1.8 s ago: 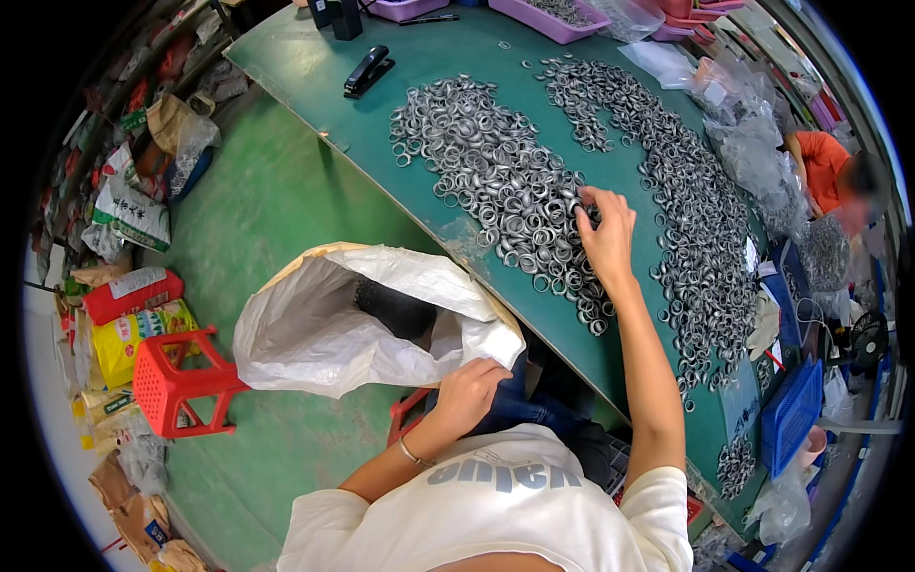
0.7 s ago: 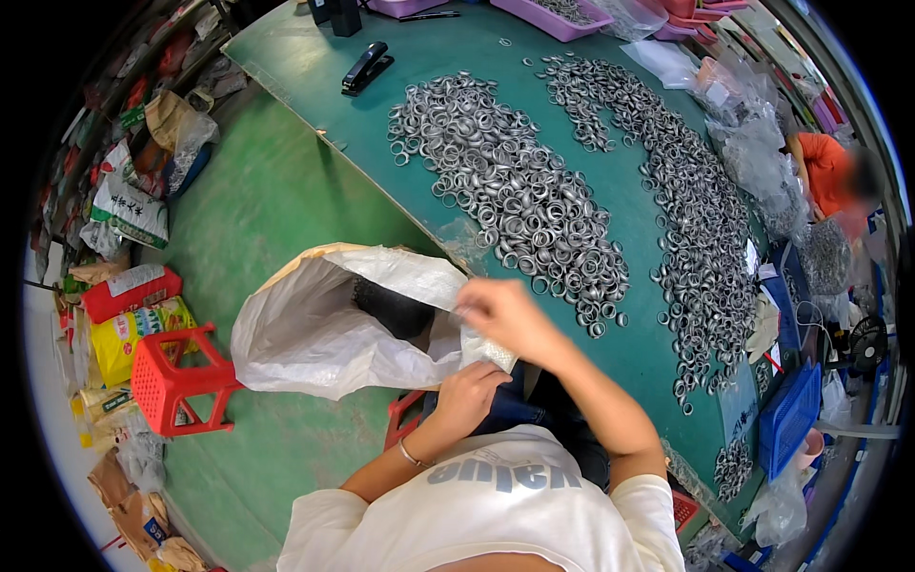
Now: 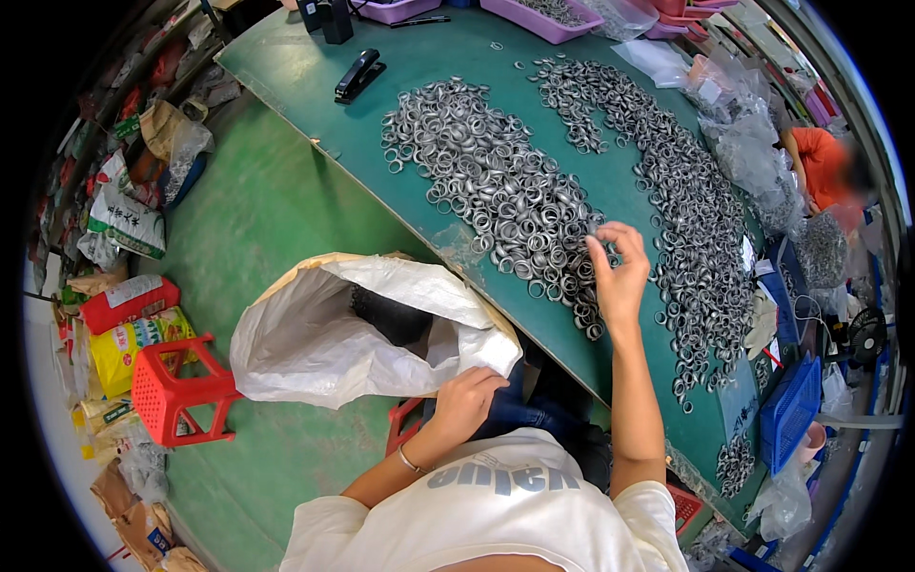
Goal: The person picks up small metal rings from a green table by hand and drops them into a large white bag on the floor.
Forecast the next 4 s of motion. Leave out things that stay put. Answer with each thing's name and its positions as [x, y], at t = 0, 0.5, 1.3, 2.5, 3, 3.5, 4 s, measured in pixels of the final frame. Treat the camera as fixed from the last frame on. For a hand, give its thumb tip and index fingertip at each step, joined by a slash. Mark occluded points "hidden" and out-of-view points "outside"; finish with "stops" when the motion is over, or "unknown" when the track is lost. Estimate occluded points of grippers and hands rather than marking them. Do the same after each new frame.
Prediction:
small metal ring: [593, 235] [596, 221] [490, 283] hidden hidden hidden hidden
right hand: [586, 242]/[595, 238] [589, 228]/[596, 229] [497, 286]/[494, 274] [584, 197]/[585, 196] [486, 279]/[483, 270] [588, 189]/[591, 188] [557, 197]/[557, 189]

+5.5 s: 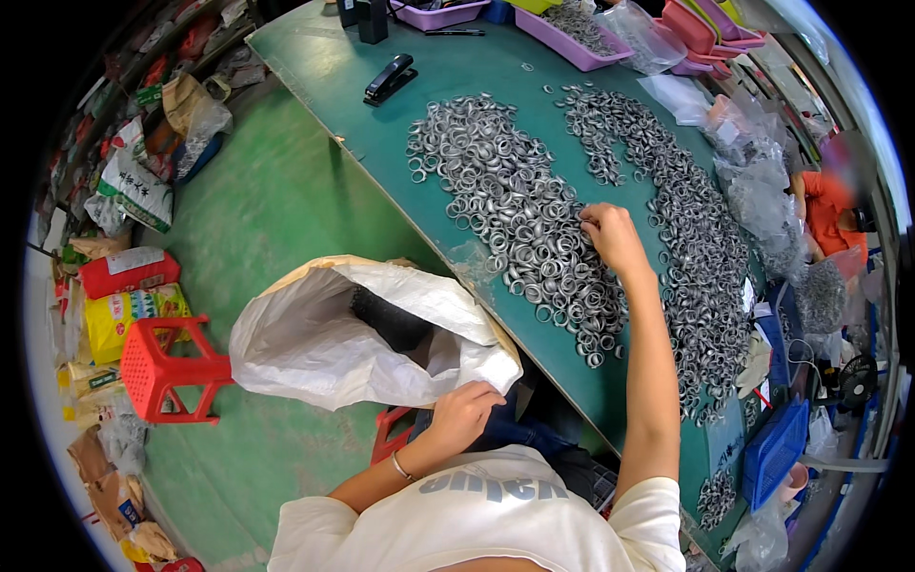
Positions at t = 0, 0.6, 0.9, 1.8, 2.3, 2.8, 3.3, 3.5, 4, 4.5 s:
small metal ring: [580, 217] [444, 333] hidden hidden hidden hidden hidden hidden hidden hidden
small metal ring: hidden hidden hidden hidden [577, 239] [555, 242] hidden hidden hidden hidden
left hand: [487, 408]/[499, 404] [488, 407]/[501, 403] [486, 407]/[499, 404] [462, 406]/[470, 400] stops
right hand: [586, 224]/[584, 215] [463, 332]/[457, 323] [557, 260]/[551, 248] [485, 318]/[478, 307] [568, 250]/[570, 236] [557, 251]/[560, 238] [559, 249]/[552, 233] [558, 249]/[553, 233] [566, 241]/[568, 228] [511, 303]/[503, 289]

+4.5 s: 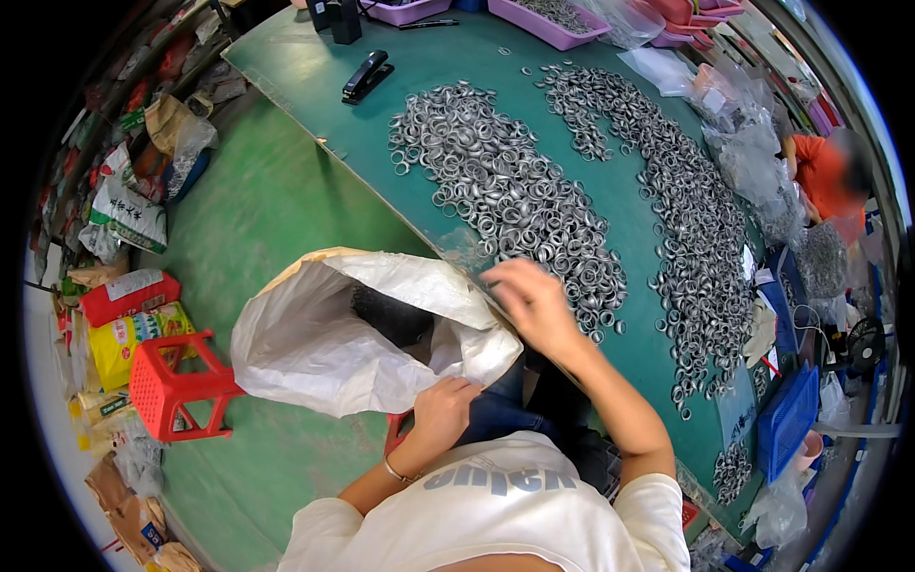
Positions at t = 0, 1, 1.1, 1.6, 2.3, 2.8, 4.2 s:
right hand: [508, 286]/[498, 272] [582, 259]/[585, 254] [574, 264]/[575, 259] [578, 266]/[567, 257] [498, 313]/[491, 312] [587, 262]/[580, 244] [550, 274]/[547, 264]

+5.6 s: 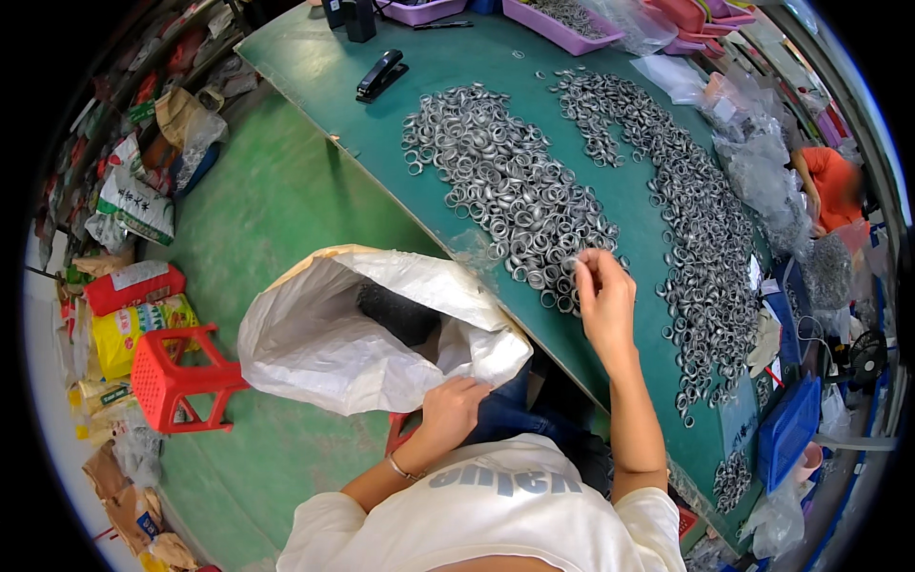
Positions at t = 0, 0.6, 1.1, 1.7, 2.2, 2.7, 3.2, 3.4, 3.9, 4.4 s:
small metal ring: hidden hidden hidden [596, 261] [468, 317] hidden hidden hidden hidden hidden
right hand: [573, 267]/[574, 263] [551, 285]/[552, 274] [571, 275]/[578, 263] [599, 264]/[605, 262] [483, 319]/[484, 315] [600, 248]/[605, 254] [598, 242]/[605, 246] [610, 247]/[608, 248] [472, 334]/[475, 328] [605, 269]/[614, 265]

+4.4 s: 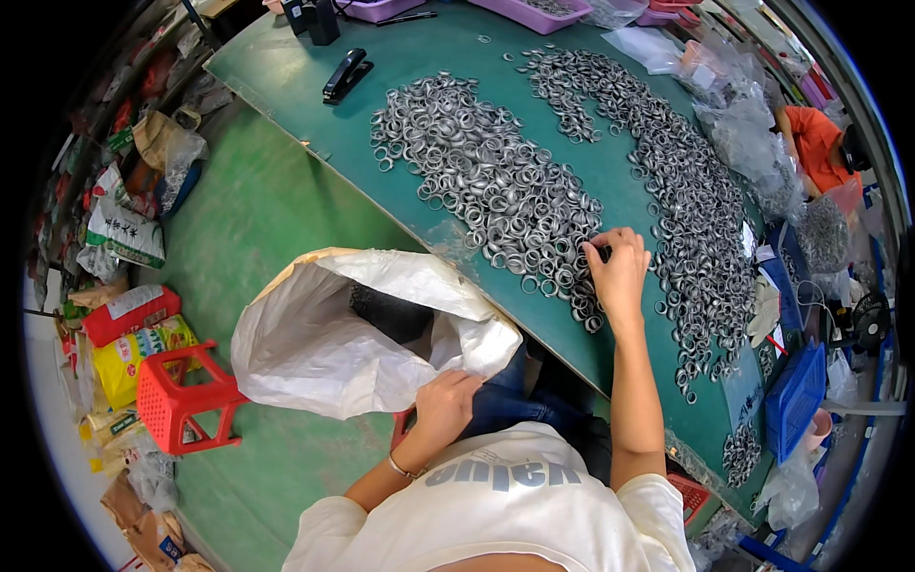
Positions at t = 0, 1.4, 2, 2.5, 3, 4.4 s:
small metal ring: hidden hidden [600, 272] [598, 270] [596, 311] hidden
right hand: [588, 248]/[597, 244] [447, 339]/[442, 327] [601, 276]/[601, 265] [595, 271]/[593, 268] [586, 308]/[589, 301] [544, 310]/[540, 299]

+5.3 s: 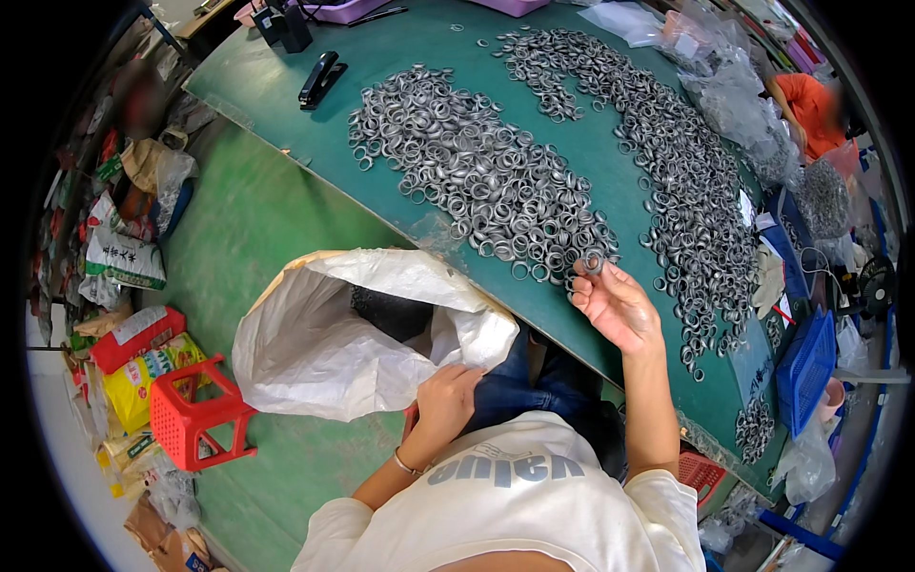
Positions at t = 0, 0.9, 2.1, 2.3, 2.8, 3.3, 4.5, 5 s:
small metal ring: [592, 263] [469, 330] hidden hidden hidden hidden hidden hidden
small metal ring: hidden hidden [560, 284] [446, 332] hidden hidden hidden hidden
small metal ring: hidden hidden hidden hidden hidden hidden [607, 268] [503, 321]
right hand: [608, 266]/[591, 264] [475, 340]/[468, 322] [560, 283]/[557, 283] [454, 334]/[454, 324] [606, 295]/[605, 283] [603, 292]/[599, 290] [610, 280]/[614, 270] [505, 334]/[508, 321]

